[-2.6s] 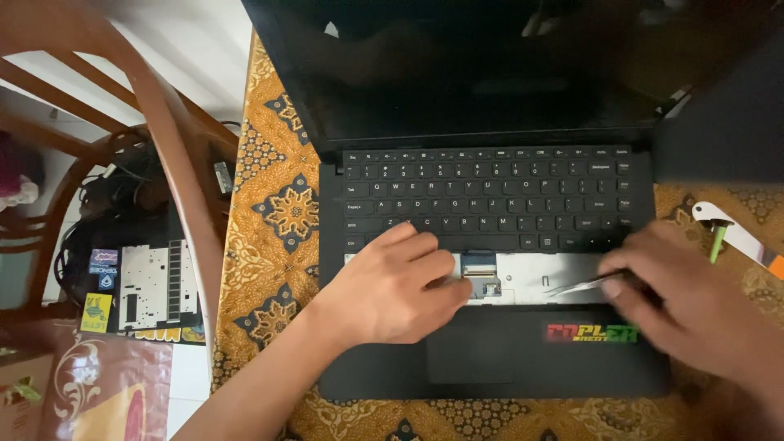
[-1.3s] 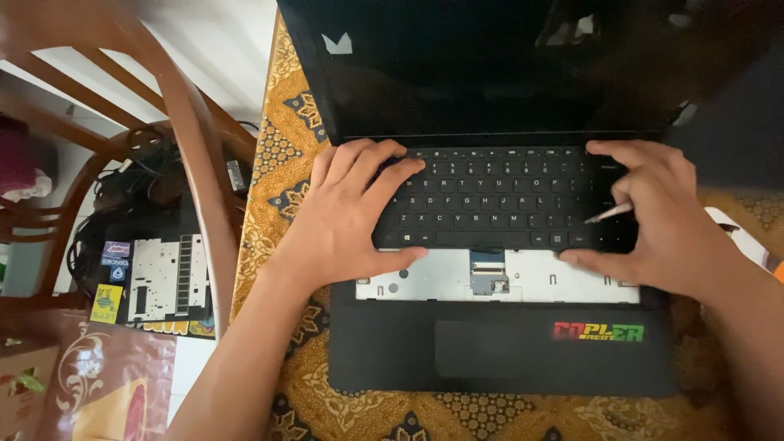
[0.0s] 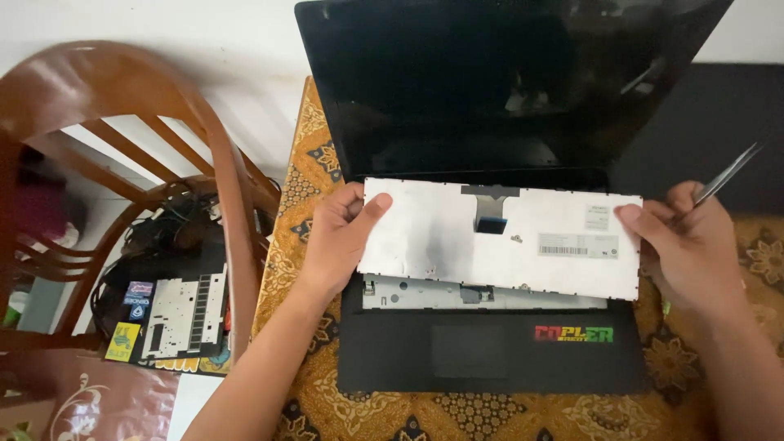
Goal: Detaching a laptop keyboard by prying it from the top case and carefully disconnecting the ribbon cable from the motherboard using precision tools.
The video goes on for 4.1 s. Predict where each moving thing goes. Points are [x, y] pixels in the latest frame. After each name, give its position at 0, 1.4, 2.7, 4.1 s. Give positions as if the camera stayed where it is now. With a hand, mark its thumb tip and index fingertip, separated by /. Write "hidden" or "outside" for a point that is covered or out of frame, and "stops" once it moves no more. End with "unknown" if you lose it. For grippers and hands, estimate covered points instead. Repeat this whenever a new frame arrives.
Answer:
black laptop keyboard with silver back: [502, 240] [566, 279] outside outside
metal tweezers: [720, 180] outside outside [526, 341]
left hand: [385, 195]/[364, 221] [441, 265]/[387, 272] [433, 251]/[437, 240] [466, 303]/[479, 288]
right hand: [625, 215]/[672, 217] [686, 246]/[741, 248] outside [516, 328]/[537, 319]

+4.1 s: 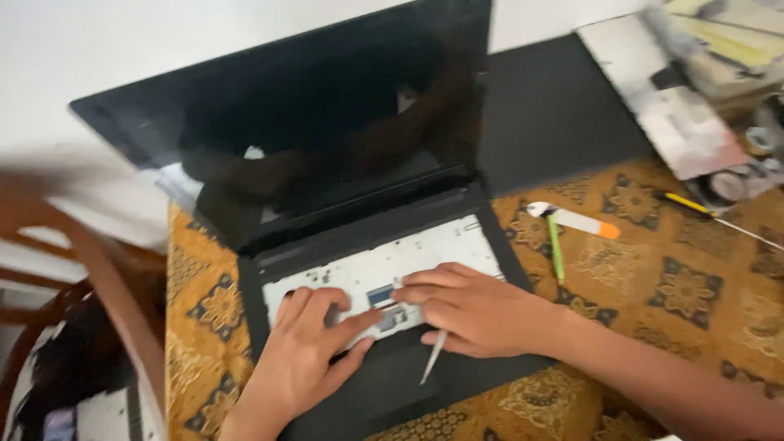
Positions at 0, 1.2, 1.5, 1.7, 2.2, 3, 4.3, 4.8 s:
metal tweezers: [435, 353] [457, 336] [456, 311] [445, 310] [438, 316] [430, 312] [460, 335] [445, 323]
left hand: [368, 336]/[378, 316] [294, 299]/[297, 308] [298, 299]/[304, 312] [304, 298]/[306, 310] [307, 296]/[307, 308] [354, 324]/[372, 304] [360, 317]/[374, 307] [362, 317]/[373, 310]
right hand: [424, 343]/[440, 327] [451, 350]/[465, 317] [465, 313]/[468, 294] [452, 317]/[457, 299] [448, 319]/[447, 310] [439, 315]/[439, 315] [466, 332]/[491, 343] [468, 330]/[453, 306]

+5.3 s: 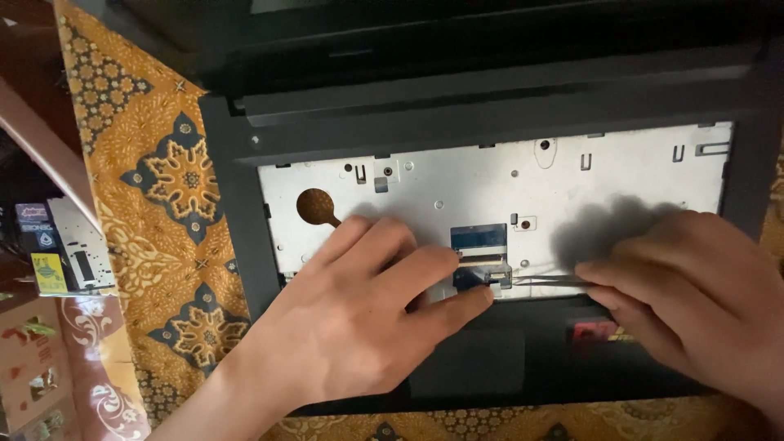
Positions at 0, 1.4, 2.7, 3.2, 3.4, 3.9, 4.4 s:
metal tweezers: [559, 282] [616, 244] [678, 199] [671, 201] [669, 201] [426, 260] [363, 264]
left hand: [459, 296]/[483, 294] [80, 180]/[153, 153] [255, 284]/[261, 284] [240, 289]/[273, 315] [231, 280]/[254, 321] [100, 215]/[123, 189] [98, 196]/[118, 171]
right hand: [596, 302]/[581, 261] [585, 255]/[634, 280] [655, 199]/[661, 198] [624, 261]/[620, 220] [643, 202]/[644, 186] [451, 285]/[453, 250] [391, 282]/[400, 272]

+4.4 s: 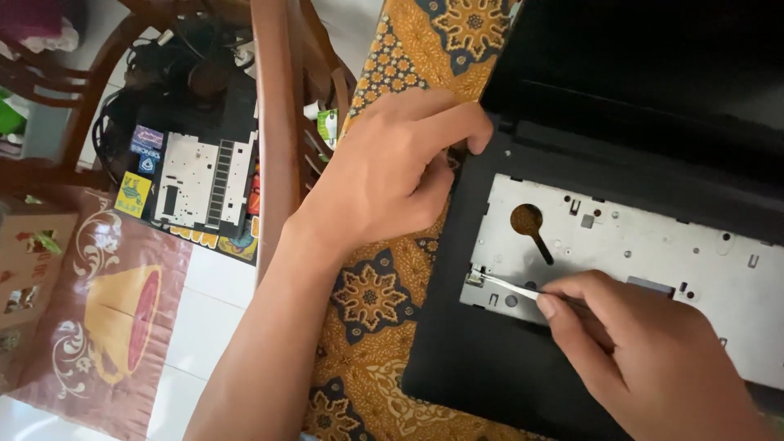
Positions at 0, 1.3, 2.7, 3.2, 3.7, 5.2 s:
metal tweezers: [521, 290] [516, 287] [525, 272] [512, 291] [683, 336] hidden
left hand: [418, 162]/[467, 152] [424, 163]/[468, 149] [423, 162]/[468, 147] [422, 164]/[468, 147] [427, 195]/[479, 167] [527, 292]/[528, 303]
right hand: [553, 313]/[554, 309] [543, 295]/[535, 312] [557, 275]/[536, 312] [541, 292]/[537, 329] [712, 351]/[708, 339] unknown

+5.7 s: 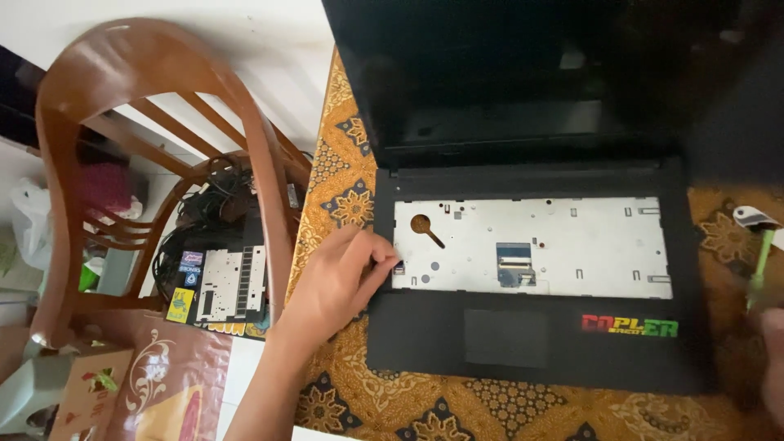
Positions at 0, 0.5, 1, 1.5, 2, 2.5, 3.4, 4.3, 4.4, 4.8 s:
left hand: [392, 258]/[382, 263] [388, 256]/[379, 250] [380, 252]/[370, 246] [378, 249]/[367, 243] [377, 248]/[366, 240] [376, 244]/[366, 236] [375, 240]/[365, 233] [369, 261]/[371, 232] [368, 261]/[373, 224] [372, 267]/[374, 212]

